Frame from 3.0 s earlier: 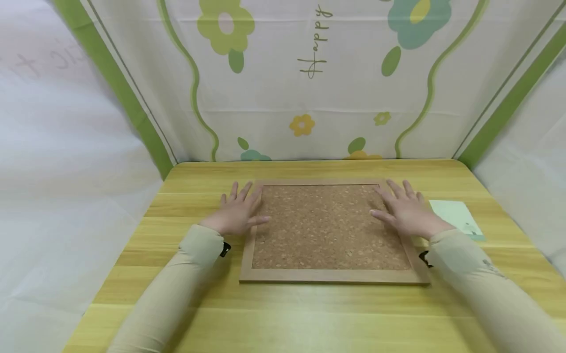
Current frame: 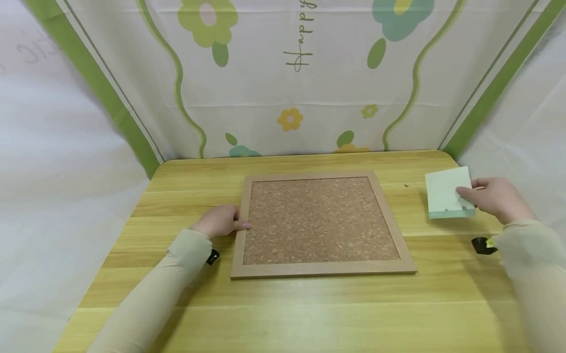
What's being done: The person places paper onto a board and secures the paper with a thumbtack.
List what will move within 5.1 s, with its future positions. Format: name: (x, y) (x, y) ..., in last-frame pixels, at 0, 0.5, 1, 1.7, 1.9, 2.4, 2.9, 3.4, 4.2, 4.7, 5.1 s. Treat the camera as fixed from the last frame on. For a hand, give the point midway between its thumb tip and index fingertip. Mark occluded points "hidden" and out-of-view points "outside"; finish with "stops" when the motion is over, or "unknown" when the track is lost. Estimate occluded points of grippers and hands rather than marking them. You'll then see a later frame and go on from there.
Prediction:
pale green note paper: (450, 193) (399, 183) (340, 191) (307, 209) (304, 214) (303, 215) (307, 211) (306, 210) (309, 213) stops
left hand: (244, 229) (247, 218) (289, 198) (291, 210) (290, 213) (289, 215) (292, 212) (291, 212) (297, 211) unknown
right hand: (466, 190) (412, 183) (351, 191) (318, 210) (317, 215) (316, 217) (319, 213) (318, 211) (322, 210) (385, 172) (412, 181)

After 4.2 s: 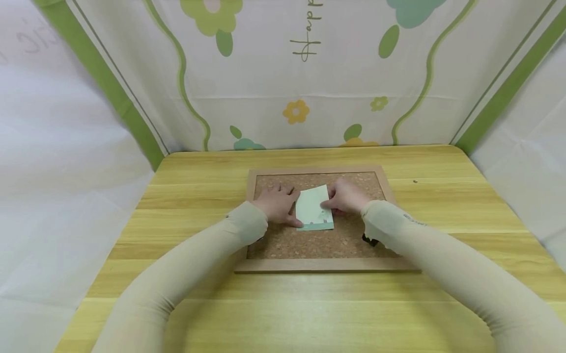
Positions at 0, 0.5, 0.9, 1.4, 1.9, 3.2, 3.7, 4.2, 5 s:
small metal thumbtack: (416, 181) (416, 181) (416, 181) (413, 180) hidden (333, 190) (318, 192) (309, 195) (306, 195)
right hand: (328, 207) (394, 167) (423, 177) (419, 180) (415, 174) (337, 193) (321, 194) (314, 197) (311, 197)

